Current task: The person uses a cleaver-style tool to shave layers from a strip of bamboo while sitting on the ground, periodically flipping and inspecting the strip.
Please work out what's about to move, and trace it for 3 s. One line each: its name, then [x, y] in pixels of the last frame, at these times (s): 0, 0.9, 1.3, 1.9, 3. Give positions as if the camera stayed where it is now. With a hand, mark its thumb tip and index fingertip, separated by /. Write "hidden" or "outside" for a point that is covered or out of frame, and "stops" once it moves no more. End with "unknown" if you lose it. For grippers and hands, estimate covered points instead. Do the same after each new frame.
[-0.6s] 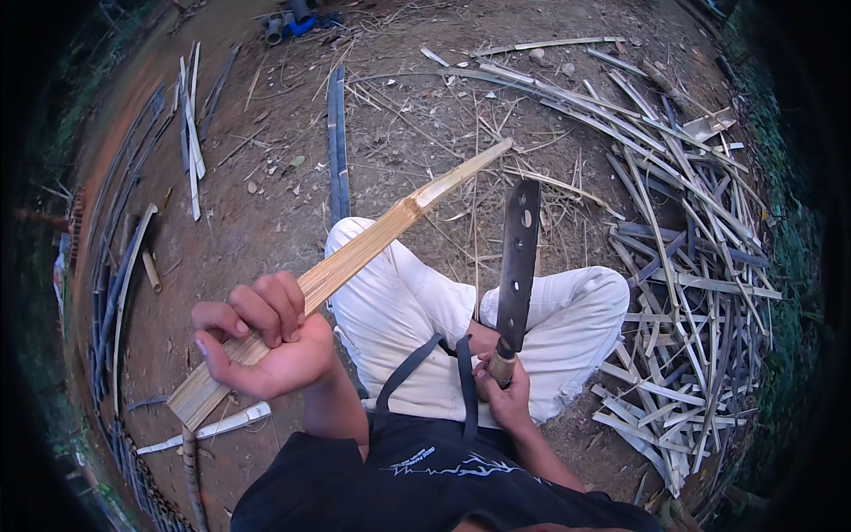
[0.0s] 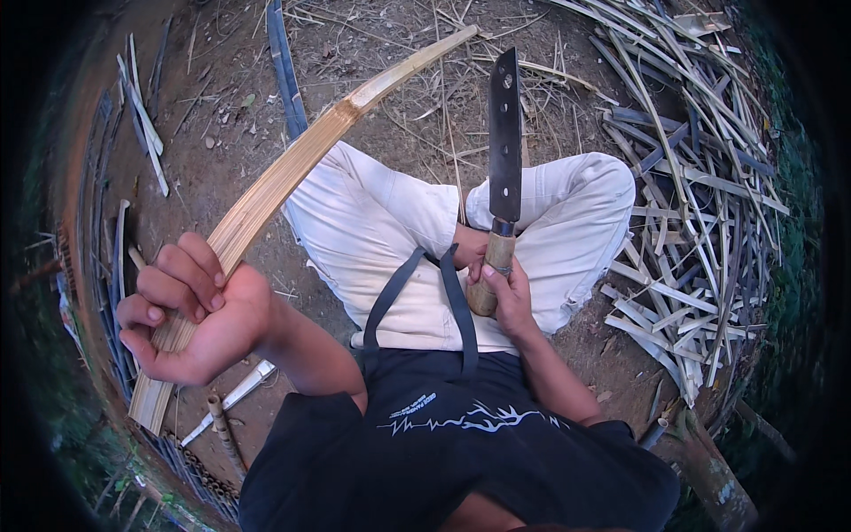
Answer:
long pale bamboo strip: [286, 174] [271, 180] [286, 189] [302, 194] [323, 114]
cleaver with wooden handle: [504, 180] [443, 202] [436, 175] [411, 175] [473, 51]
left hand: [118, 336]/[154, 313] [119, 326]/[153, 308] [135, 368]/[175, 337] [166, 389]/[204, 355] [103, 330]/[149, 312]
right hand: [486, 267]/[478, 251] [477, 295]/[468, 265] [460, 286]/[475, 232] [441, 257]/[461, 224] [498, 95]/[504, 88]

